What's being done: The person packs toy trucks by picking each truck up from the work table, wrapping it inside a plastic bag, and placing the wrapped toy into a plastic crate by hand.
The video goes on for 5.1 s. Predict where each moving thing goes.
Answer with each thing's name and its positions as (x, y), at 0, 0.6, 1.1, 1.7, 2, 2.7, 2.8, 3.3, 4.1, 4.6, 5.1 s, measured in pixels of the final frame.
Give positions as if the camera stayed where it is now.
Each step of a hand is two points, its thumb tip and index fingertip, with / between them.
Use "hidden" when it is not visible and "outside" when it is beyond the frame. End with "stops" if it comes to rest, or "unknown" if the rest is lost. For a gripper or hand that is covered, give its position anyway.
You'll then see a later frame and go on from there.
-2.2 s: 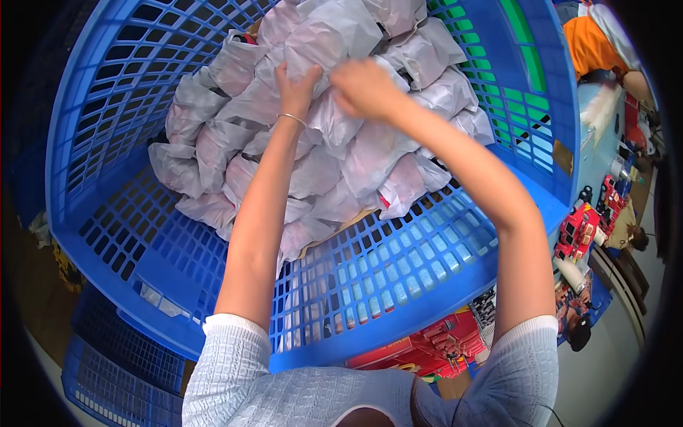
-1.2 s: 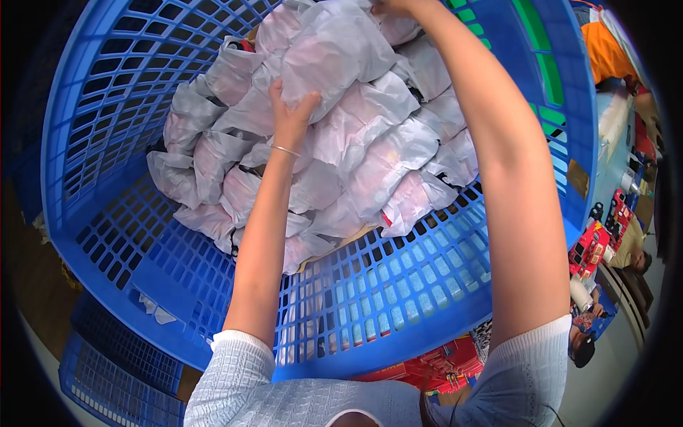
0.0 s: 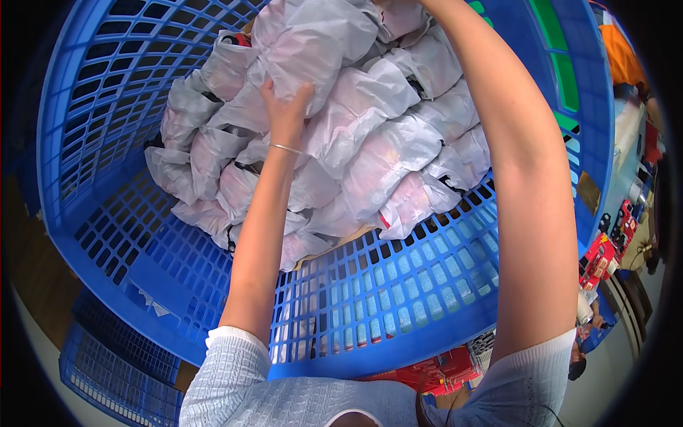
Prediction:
toy truck wrapped in white bag: (403, 17) (406, 14) (400, 1) (400, 1) (400, 1) (400, 1) (400, 1) hidden hidden hidden hidden
red toy truck: hidden hidden hidden hidden (449, 369) outside outside outside outside outside outside
left hand: (310, 85)/(278, 77) (314, 79)/(286, 65) (314, 77)/(289, 66) (264, 148)/(247, 128) (316, 274)/(299, 231) outside outside outside outside outside outside
right hand: (373, 3)/outside (380, 6)/outside (307, 52)/(299, 22) (293, 130)/(251, 82) (505, 320)/(547, 315) outside outside outside outside outside outside

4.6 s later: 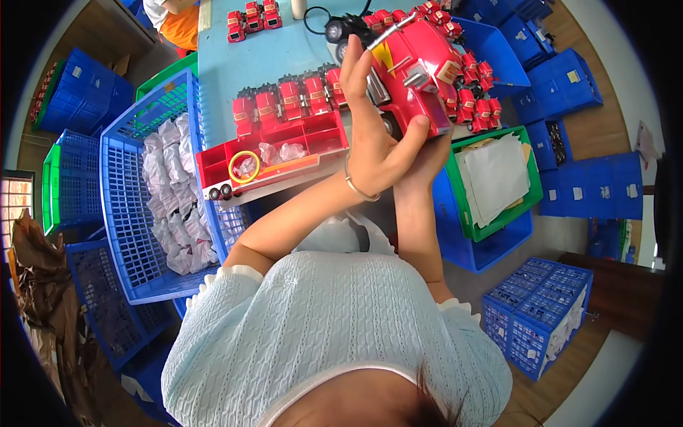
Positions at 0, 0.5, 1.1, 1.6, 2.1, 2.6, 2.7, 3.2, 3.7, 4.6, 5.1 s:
red toy truck: (400, 75) (353, 100) (487, 186) (464, 187) (481, 182) (489, 155) (490, 148) (500, 102) (249, 75) hidden hidden
white plastic bag: hidden hidden (531, 163) (503, 167) (490, 177) (468, 170) (477, 168) (498, 105) (232, 107) (139, 160) (148, 158)
left hand: (408, 113)/(361, 52) (314, 55)/(339, 55) (485, 170)/(484, 174) (467, 188)/(463, 174) (487, 189)/(484, 186) (476, 184)/(470, 187) (489, 181)/(477, 181) (484, 139)/(468, 107) (241, 130)/(230, 113) (140, 162)/(143, 162) (149, 162)/(154, 162)
right hand: (442, 109)/(425, 83) (417, 85)/(432, 67) (507, 161)/(507, 158) (500, 177)/(508, 169) (466, 212)/(466, 199) (469, 191)/(470, 185) (474, 190)/(477, 186) (487, 146)/(476, 115) (274, 112)/(267, 95) (229, 64)/(226, 48) (261, 69)/(260, 54)

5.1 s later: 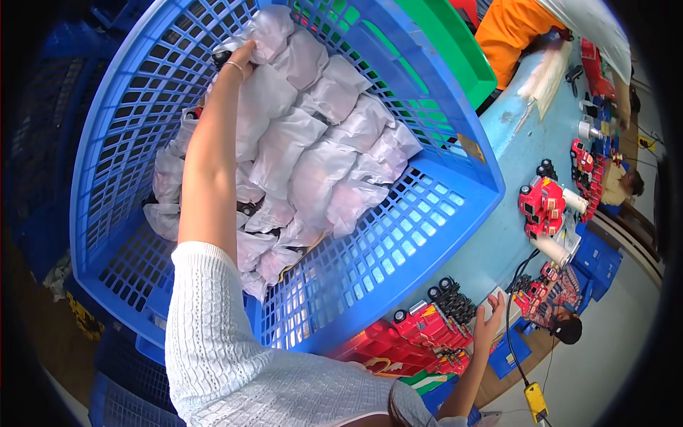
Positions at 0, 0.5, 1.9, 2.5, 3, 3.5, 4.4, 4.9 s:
white plastic bag: (261, 34) (240, 34) (264, 38) stops
red toy truck: (420, 318) (420, 318) (472, 409) (472, 421) (454, 424) (421, 414) (402, 366) (404, 369)
white plastic bag: hidden hidden hidden hidden hidden outside (429, 375) (418, 387)
left hand: (254, 39)/(259, 42) (220, 47)/(221, 41) outside/(493, 424) outside outside (440, 416)/(438, 408) (408, 374)/(416, 370) (412, 381)/(411, 376)
right hand: (481, 308)/(500, 292) (429, 317)/(451, 314) outside/(477, 424) outside outside outside (420, 373)/(425, 374) (395, 390)/(401, 387)

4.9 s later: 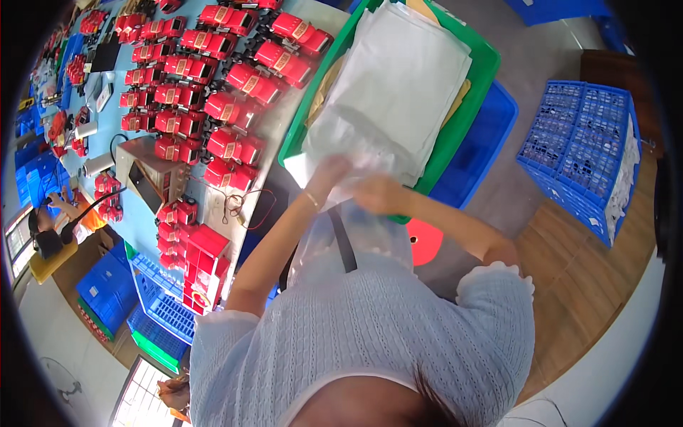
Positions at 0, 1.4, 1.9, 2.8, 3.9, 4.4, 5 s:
white plastic bag: (347, 155) (154, 348) (156, 320) (188, 292) (159, 331) hidden hidden
red toy truck: (167, 256) (167, 256) hidden hidden (166, 261) (134, 333) (147, 339)
left hand: (347, 160)/(346, 153) (172, 337)/(160, 308) (169, 312)/(175, 312) (193, 292)/(202, 292) (171, 292)/(155, 290) (148, 311)/(119, 312) (144, 322)/(116, 311)
right hand: (362, 201)/(350, 192) (167, 305)/(160, 284) (163, 310)/(164, 300) (188, 283)/(187, 287) (168, 254)/(155, 253) (131, 319)/(112, 314) (153, 329)/(141, 318)

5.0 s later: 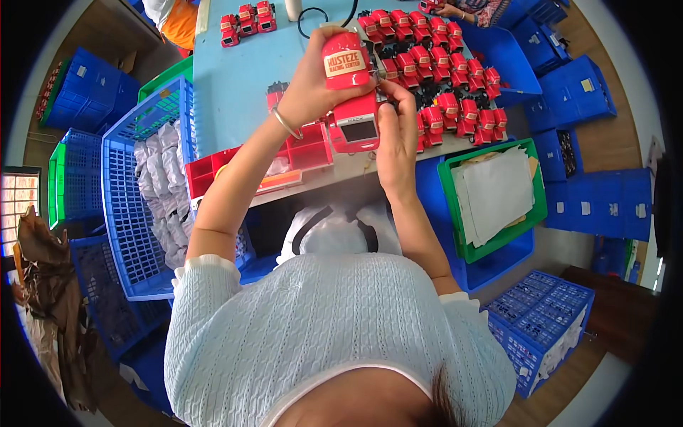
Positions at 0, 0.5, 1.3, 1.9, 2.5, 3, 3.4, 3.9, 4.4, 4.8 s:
red toy truck: (349, 91) (376, 96) (340, 122) (511, 198) (467, 203) (495, 195) (504, 179) (517, 153) (371, 92) (149, 163)
white plastic bag: hidden hidden hidden (545, 184) (495, 178) (482, 197) (455, 198) (497, 172) (365, 122) (180, 171)
left hand: (373, 87)/(350, 35) (410, 137)/(356, 64) (338, 92)/(353, 83) (493, 182)/(495, 183) (458, 200)/(463, 190) (499, 200)/(497, 195) (455, 214)/(455, 215) (493, 190)/(480, 162) (364, 178)/(340, 114) (190, 195)/(190, 167)
right hand: (385, 103)/(382, 81) (430, 122)/(406, 97) (424, 91)/(445, 65) (516, 175)/(525, 163) (500, 194)/(509, 187) (461, 231)/(459, 223) (465, 216)/(468, 199) (493, 190)/(497, 174) (388, 168)/(367, 133) (197, 175)/(190, 158)

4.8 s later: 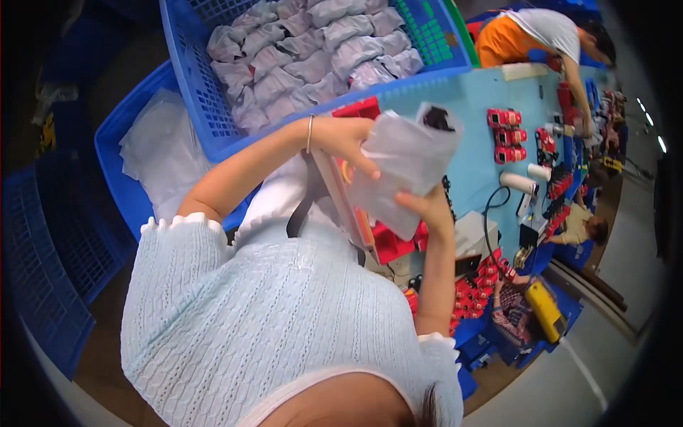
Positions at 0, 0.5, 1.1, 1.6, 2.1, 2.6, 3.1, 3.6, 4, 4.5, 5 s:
white plastic bag: (403, 165) (321, 79) (318, 88) (327, 89) hidden hidden hidden hidden hidden hidden hidden
red toy truck: (428, 196) (428, 196) (428, 196) (428, 196) (452, 199) (467, 349) (440, 388) (450, 404) (455, 403) (427, 389) (374, 387)
left hand: (371, 183)/(397, 155) (319, 97)/(315, 93) (313, 116)/(307, 125) (306, 57)/(304, 55) (428, 190)/(469, 181) (456, 339)/(503, 324) (434, 380)/(473, 375) (427, 412)/(468, 413) (465, 394)/(485, 377) (443, 356)/(438, 361) (383, 379)/(375, 377)
right hand: (397, 198)/(407, 153) (326, 89)/(316, 79) (316, 62)/(314, 49) (432, 195)/(451, 215) (450, 187)/(476, 198) (466, 350)/(482, 330) (426, 393)/(444, 377) (431, 385)/(444, 375) (429, 393)/(447, 404) (436, 413)/(437, 413) (391, 395)/(388, 391)

